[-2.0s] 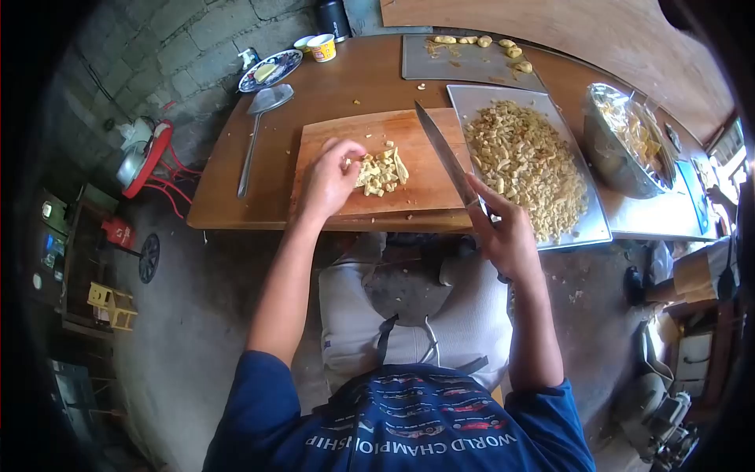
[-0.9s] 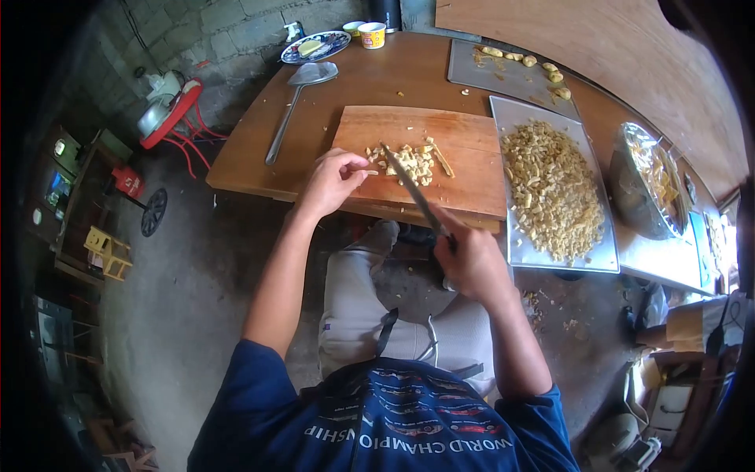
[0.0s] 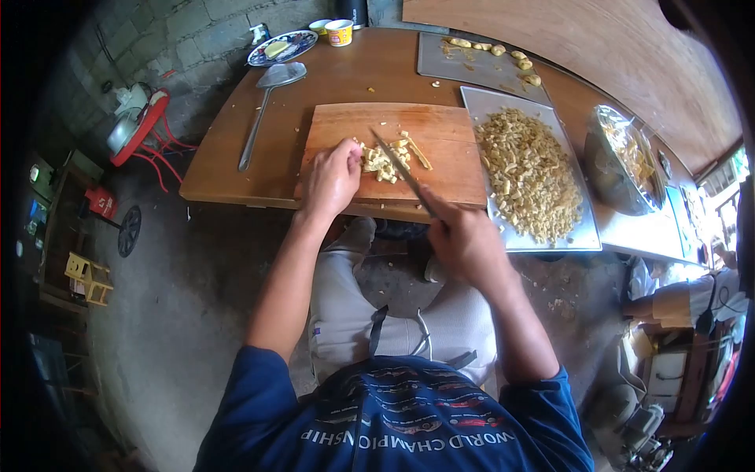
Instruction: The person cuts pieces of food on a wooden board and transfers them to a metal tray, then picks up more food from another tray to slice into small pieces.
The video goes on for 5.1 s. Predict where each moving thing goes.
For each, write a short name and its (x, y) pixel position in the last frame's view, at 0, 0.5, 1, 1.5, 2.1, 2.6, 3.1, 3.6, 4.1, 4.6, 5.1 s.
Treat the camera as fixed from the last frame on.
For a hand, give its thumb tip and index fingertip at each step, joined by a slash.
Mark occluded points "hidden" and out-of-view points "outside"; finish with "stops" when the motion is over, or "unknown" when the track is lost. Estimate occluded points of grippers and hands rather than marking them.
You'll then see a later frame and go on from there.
kitchen knife: (412, 183) (484, 202) (450, 185) (453, 198) (470, 184) (421, 199) (525, 168) (587, 171) (455, 163) (454, 186) (418, 204)
bunch of diced yellow food: (386, 160) (386, 160) (386, 160) (386, 160) (386, 160) (388, 141) (506, 108) hidden hidden hidden hidden
small bunch of diced yellow food: hidden hidden hidden hidden hidden hidden (392, 150) (392, 150) (392, 150) (377, 159) (378, 164)
thin yellow food strip: (418, 152) (436, 160) (433, 157) (430, 156) hidden hidden hidden hidden hidden hidden hidden
left hand: (354, 160)/(355, 152) (426, 167)/(426, 159) (423, 164)/(424, 160) (415, 164)/(415, 161) (371, 153)/(349, 124) (402, 149)/(390, 138) (507, 112)/(497, 105) (534, 125)/(534, 118) (380, 145)/(390, 137) (391, 176)/(362, 136) (385, 174)/(382, 154)
right hand: (439, 223)/(427, 189) (506, 245)/(499, 209) (468, 220)/(462, 191) (471, 240)/(462, 207) (488, 202)/(481, 179) (436, 211)/(424, 188) (534, 178)/(526, 159) (592, 197)/(592, 178) (467, 182)/(464, 163) (471, 210)/(468, 190) (437, 226)/(432, 205)

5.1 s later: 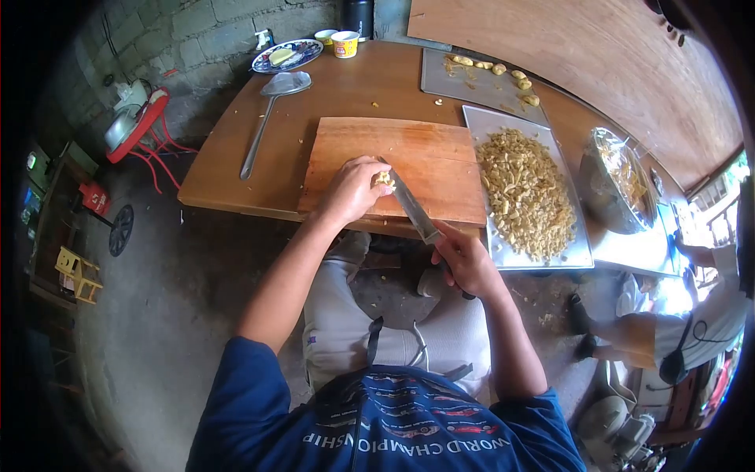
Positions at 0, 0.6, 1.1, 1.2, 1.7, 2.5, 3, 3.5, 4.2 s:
kitchen knife: (421, 221) (414, 230) (520, 191) (547, 200) (576, 217) (573, 223) (580, 265) (585, 282) (578, 277)
small bunch of diced yellow food: (383, 179) (387, 185) (500, 136) (526, 146) hidden hidden hidden hidden hidden
left hand: (389, 190)/(387, 170) (383, 190)/(383, 177) (490, 141)/(493, 131) (515, 155)/(523, 143) (547, 158)/(547, 156) (410, 178)/(414, 169) (453, 184)/(456, 180) (426, 168)/(430, 154) (392, 183)/(389, 159)
right hand: (440, 243)/(434, 222) (431, 250)/(424, 229) (526, 215)/(526, 196) (550, 226)/(552, 204) (580, 243)/(583, 220) (571, 255)/(578, 233) (568, 299)/(581, 283) (570, 314)/(585, 298) (561, 314)/(577, 297)

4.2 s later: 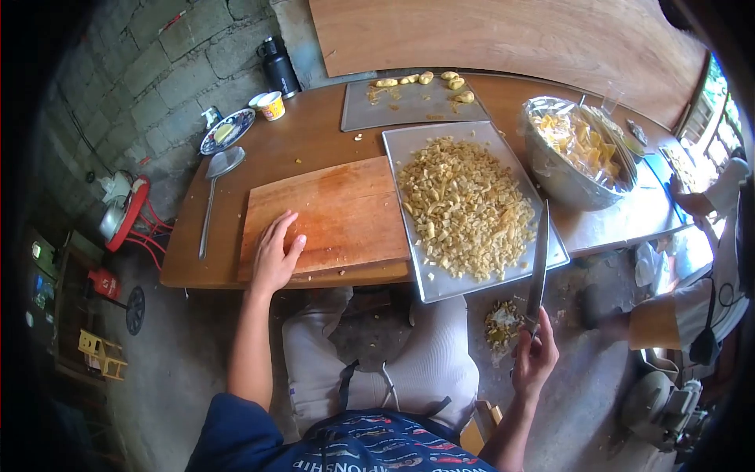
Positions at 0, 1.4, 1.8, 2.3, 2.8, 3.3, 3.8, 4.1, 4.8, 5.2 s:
kitchen knife: (538, 283) (535, 247) (530, 248) (415, 267) (332, 263) (313, 259) (306, 246) (307, 239) (319, 253) (319, 257)
oblong peeled yellow food chunk: (386, 83) (389, 80) (364, 69) (309, 225) (298, 238) (302, 240) (303, 239) (303, 234) (314, 236) (315, 235)
left hand: (301, 238)/(294, 216) (389, 80)/(383, 75) (354, 62)/(362, 67) (303, 229)/(308, 216) (294, 249)/(298, 230) (301, 252)/(296, 233) (301, 250)/(296, 233) (299, 250)/(296, 233) (307, 249)/(309, 234) (308, 248)/(310, 232)
right hand: (525, 332)/(542, 307) (526, 281)/(539, 263) (523, 294)/(540, 271) (431, 317)/(431, 286) (352, 296)/(345, 255) (337, 306)/(331, 263) (330, 306)/(319, 256) (322, 288)/(317, 245) (324, 299)/(331, 263) (324, 296)/(328, 274)

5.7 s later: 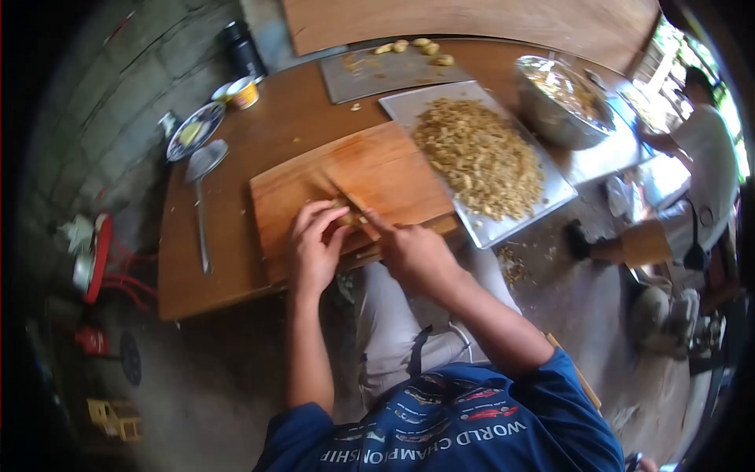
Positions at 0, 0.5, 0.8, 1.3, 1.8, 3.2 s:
kitchen knife: (361, 210) (362, 224) (355, 217) (363, 223) (363, 227) (352, 211)
right hand: (389, 247)/(373, 210) (401, 276)/(384, 231) (394, 271)/(374, 225) (406, 281)/(385, 236) (400, 277)/(381, 235) (385, 258)/(368, 215)

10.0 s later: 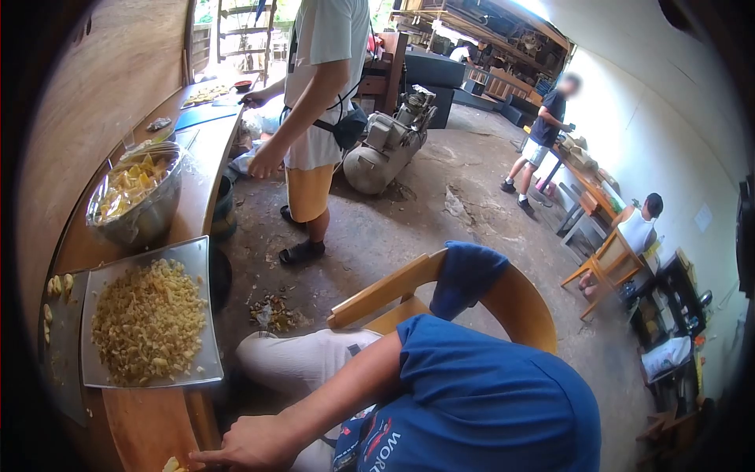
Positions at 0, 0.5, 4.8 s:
kitchen knife: hidden (197, 470) outside

